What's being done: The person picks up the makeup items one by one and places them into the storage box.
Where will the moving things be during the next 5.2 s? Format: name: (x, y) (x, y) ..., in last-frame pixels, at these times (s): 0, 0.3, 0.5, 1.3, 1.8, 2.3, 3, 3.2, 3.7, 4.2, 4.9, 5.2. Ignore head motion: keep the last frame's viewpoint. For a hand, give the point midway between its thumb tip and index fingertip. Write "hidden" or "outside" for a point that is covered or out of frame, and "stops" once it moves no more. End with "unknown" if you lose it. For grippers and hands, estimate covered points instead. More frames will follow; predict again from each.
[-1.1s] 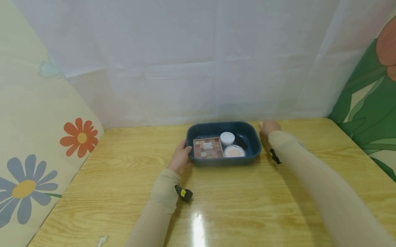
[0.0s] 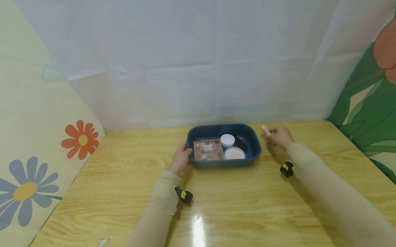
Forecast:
small pink lipstick tube: (266, 131) (268, 132) (269, 133) (271, 135) (271, 136) (271, 136) (266, 137) (265, 136) (262, 135) (258, 131) (249, 130) (245, 130)
right hand: (269, 132) (273, 135) (274, 137) (276, 139) (277, 140) (276, 141) (271, 142) (270, 141) (266, 139) (261, 134) (252, 135) (248, 134)

